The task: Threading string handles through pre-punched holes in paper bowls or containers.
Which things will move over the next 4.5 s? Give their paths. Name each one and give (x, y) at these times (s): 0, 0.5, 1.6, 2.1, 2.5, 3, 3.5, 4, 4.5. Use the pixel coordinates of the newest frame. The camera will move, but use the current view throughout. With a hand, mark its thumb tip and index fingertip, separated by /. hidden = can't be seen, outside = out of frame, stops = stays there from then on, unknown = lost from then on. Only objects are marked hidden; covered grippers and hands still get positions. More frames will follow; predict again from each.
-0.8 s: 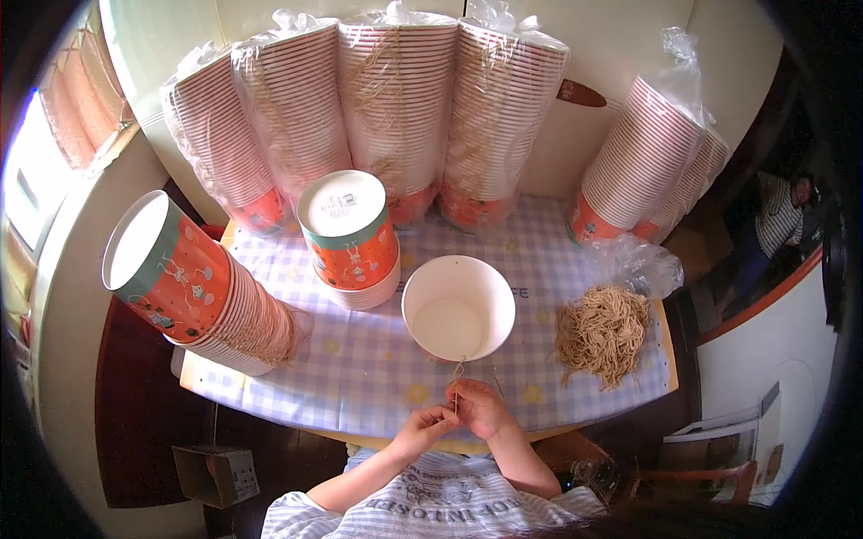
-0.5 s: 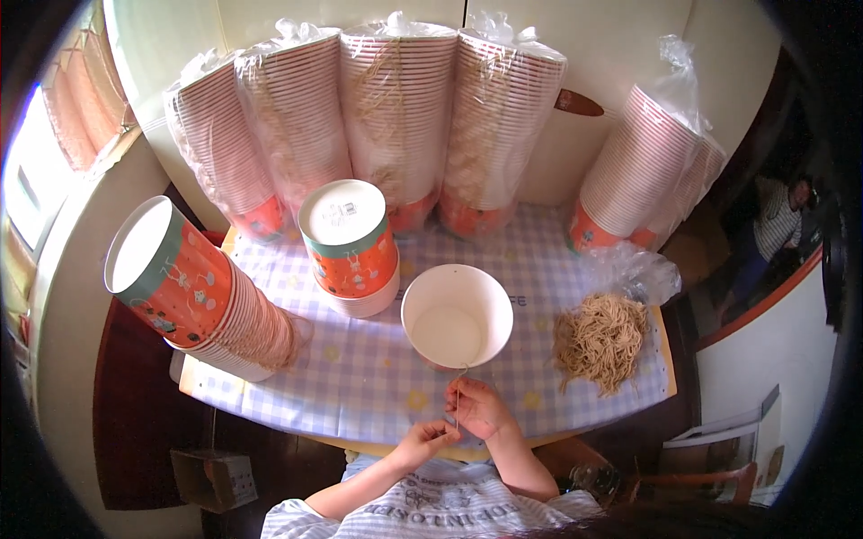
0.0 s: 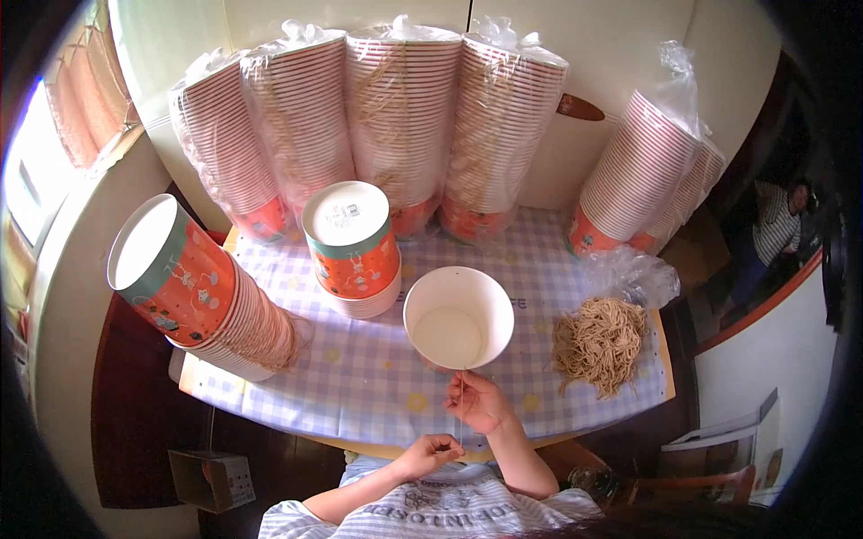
orange paper bowl with white interior: (458, 319) (459, 317) (492, 340) (512, 345) (515, 346) (508, 345) (508, 354) stops
tan twine string handle: (460, 402) (458, 411) (462, 419) (494, 402) (472, 336) (476, 350) (517, 348) (524, 354) (522, 354)
left hand: (459, 451)/(462, 454) (455, 446)/(458, 447) (364, 458)/(361, 454) (390, 414)/(390, 410) (374, 311)/(372, 306) (402, 349)/(402, 347) (462, 347)/(459, 345) (468, 348)/(466, 347) (467, 352)/(465, 349)
right hand: (467, 373)/(461, 373) (471, 369)/(465, 368) (535, 373)/(530, 376) (571, 355)/(573, 344) (561, 350)/(559, 330) (480, 383)/(480, 366) (508, 385)/(505, 366) (506, 388)/(505, 371) (505, 390)/(503, 374)

